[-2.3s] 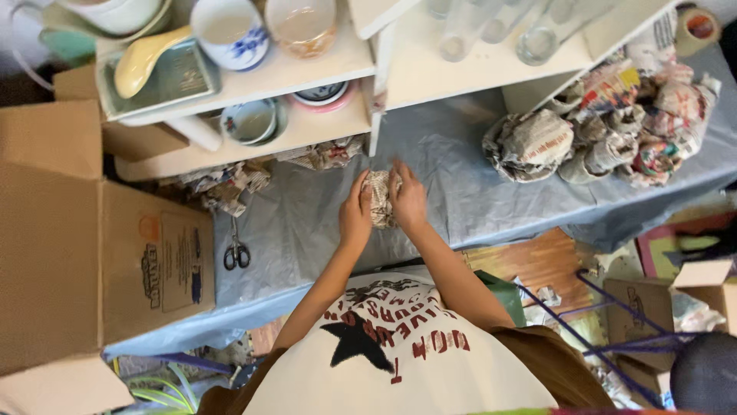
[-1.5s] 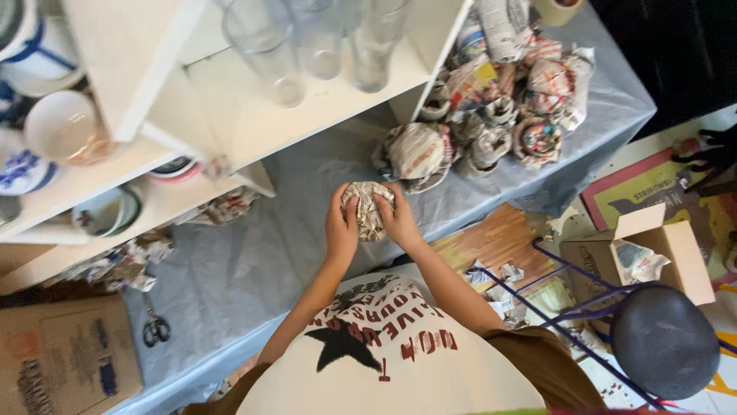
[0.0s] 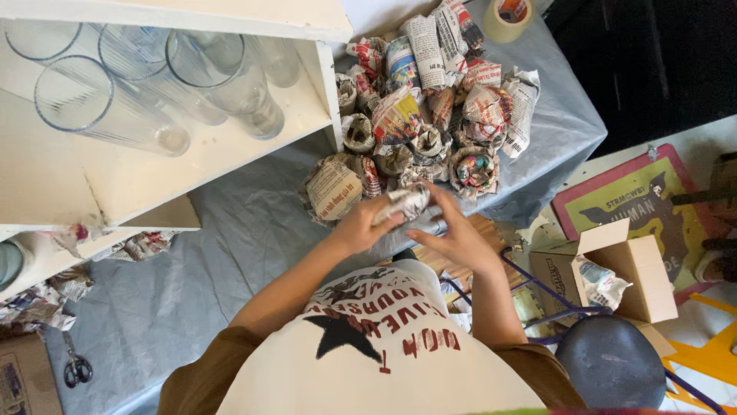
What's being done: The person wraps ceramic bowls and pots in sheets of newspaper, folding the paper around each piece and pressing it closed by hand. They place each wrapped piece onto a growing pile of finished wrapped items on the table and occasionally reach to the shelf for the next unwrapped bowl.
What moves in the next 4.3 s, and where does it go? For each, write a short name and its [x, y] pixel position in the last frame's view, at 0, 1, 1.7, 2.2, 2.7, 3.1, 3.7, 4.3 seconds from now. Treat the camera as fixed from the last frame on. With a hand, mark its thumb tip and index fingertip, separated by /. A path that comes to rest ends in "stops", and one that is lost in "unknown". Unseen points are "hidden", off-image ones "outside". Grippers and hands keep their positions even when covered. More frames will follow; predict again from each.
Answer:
small piece of newspaper: hidden hidden hidden hidden [136, 229] [136, 229] [136, 225] [176, 247]
left hand: [399, 220]/[402, 199] [316, 194]/[296, 184] [311, 194]/[311, 190] [276, 214]/[276, 202] [174, 272]/[188, 261] [124, 307]/[138, 295] [139, 321]/[150, 312] [121, 301]/[137, 285]
right hand: [412, 235]/[422, 183] [329, 51]/[340, 31] [320, 63]/[318, 39] [364, 122]/[375, 107] [206, 252]/[198, 245] [94, 254]/[98, 245] [59, 220]/[66, 219] [175, 287]/[173, 267]

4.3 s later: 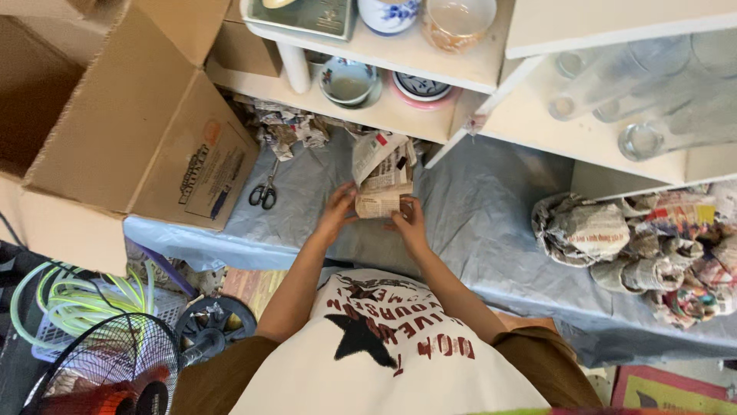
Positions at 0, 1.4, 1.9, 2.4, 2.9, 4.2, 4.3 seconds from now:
small piece of newspaper: [382, 175] [423, 204] [411, 223] [439, 186] [447, 182] [434, 207] [434, 207]
large newspaper sheet: hidden hidden [390, 223] [403, 239] [414, 216] [383, 219] [384, 220]
left hand: [351, 189]/[352, 183] [357, 107]/[316, 106] [403, 235]/[400, 212] [378, 216]/[393, 203] [402, 219]/[403, 209] [337, 196]/[335, 194] [337, 197]/[334, 194]
right hand: [392, 210]/[399, 194] [435, 229]/[439, 220] [439, 222]/[420, 211] [425, 210]/[419, 204] [414, 221]/[426, 207] [453, 216]/[453, 213] [446, 216]/[449, 213]

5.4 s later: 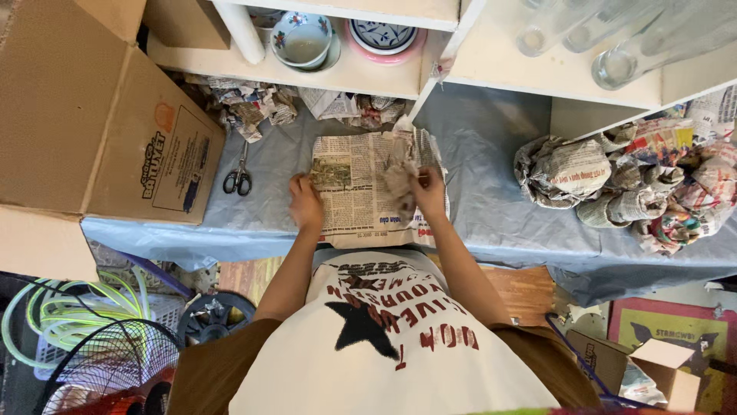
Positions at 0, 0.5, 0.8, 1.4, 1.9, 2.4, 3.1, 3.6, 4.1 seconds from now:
small piece of newspaper: [398, 179] [388, 168] [387, 163] [383, 160] [383, 160] [383, 160] [383, 160] hidden hidden
large newspaper sheet: [368, 190] [377, 188] [377, 188] [377, 188] [377, 188] [377, 188] [366, 189] [394, 182] [388, 173]
small pale blue floral bowl: [302, 38] [302, 38] [302, 38] [297, 34] [329, 53] [387, 192] [382, 194] hidden hidden
left hand: [314, 186]/[307, 175] [385, 209]/[383, 183] [384, 215]/[379, 176] [387, 210]/[380, 171] [388, 210]/[379, 172] [383, 214]/[368, 171] [330, 207]/[329, 204] [379, 191]/[383, 184] [381, 217]/[398, 194]
right hand: [407, 173]/[413, 170] [387, 195]/[389, 166] [382, 196]/[384, 168] [326, 60]/[319, 42] [357, 89]/[353, 77] [402, 194]/[393, 193] [385, 179]/[404, 186] [431, 202]/[452, 190] [409, 209]/[403, 207]

